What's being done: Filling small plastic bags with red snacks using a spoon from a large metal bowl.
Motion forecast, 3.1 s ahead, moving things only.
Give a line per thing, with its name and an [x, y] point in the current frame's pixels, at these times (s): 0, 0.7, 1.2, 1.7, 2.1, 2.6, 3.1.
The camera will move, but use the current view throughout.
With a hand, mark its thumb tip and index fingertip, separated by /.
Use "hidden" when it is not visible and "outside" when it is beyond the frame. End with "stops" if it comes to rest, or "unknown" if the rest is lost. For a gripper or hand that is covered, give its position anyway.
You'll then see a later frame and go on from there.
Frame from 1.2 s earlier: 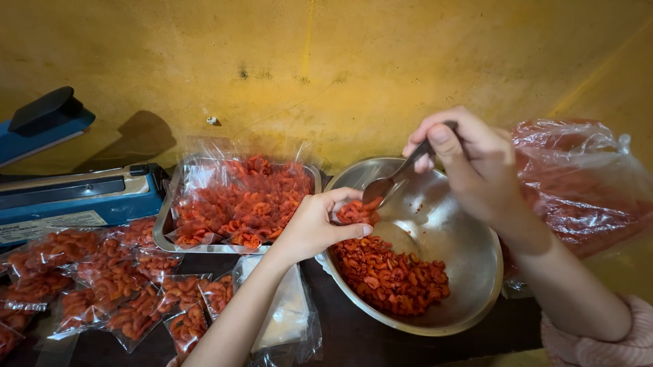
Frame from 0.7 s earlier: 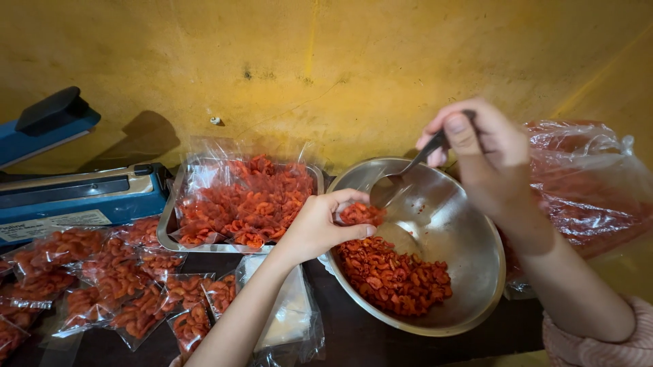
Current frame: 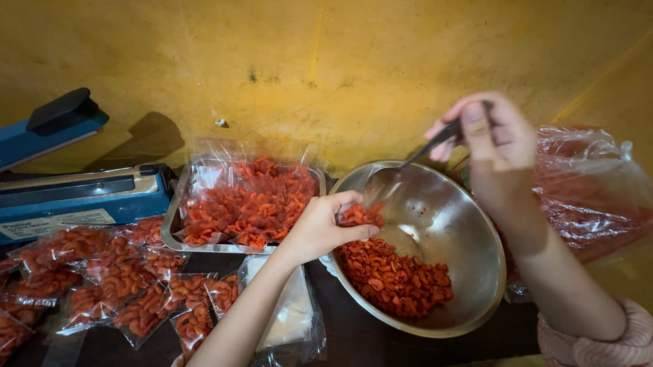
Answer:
metal spoon: [413, 159] [412, 169] [420, 165] [455, 127] [422, 190] [387, 195] [374, 195]
left hand: [375, 230]/[369, 203] [377, 230]/[374, 209] [377, 229]/[381, 209] [371, 227]/[377, 201] [372, 225]/[372, 195] [375, 222]/[371, 183] [374, 221]/[369, 184]
right hand: [471, 109]/[451, 119] [439, 138]/[422, 143] [466, 134]/[443, 135] [549, 77]/[516, 85] [440, 144]/[432, 155] [404, 155]/[399, 159] [371, 172]/[366, 167]

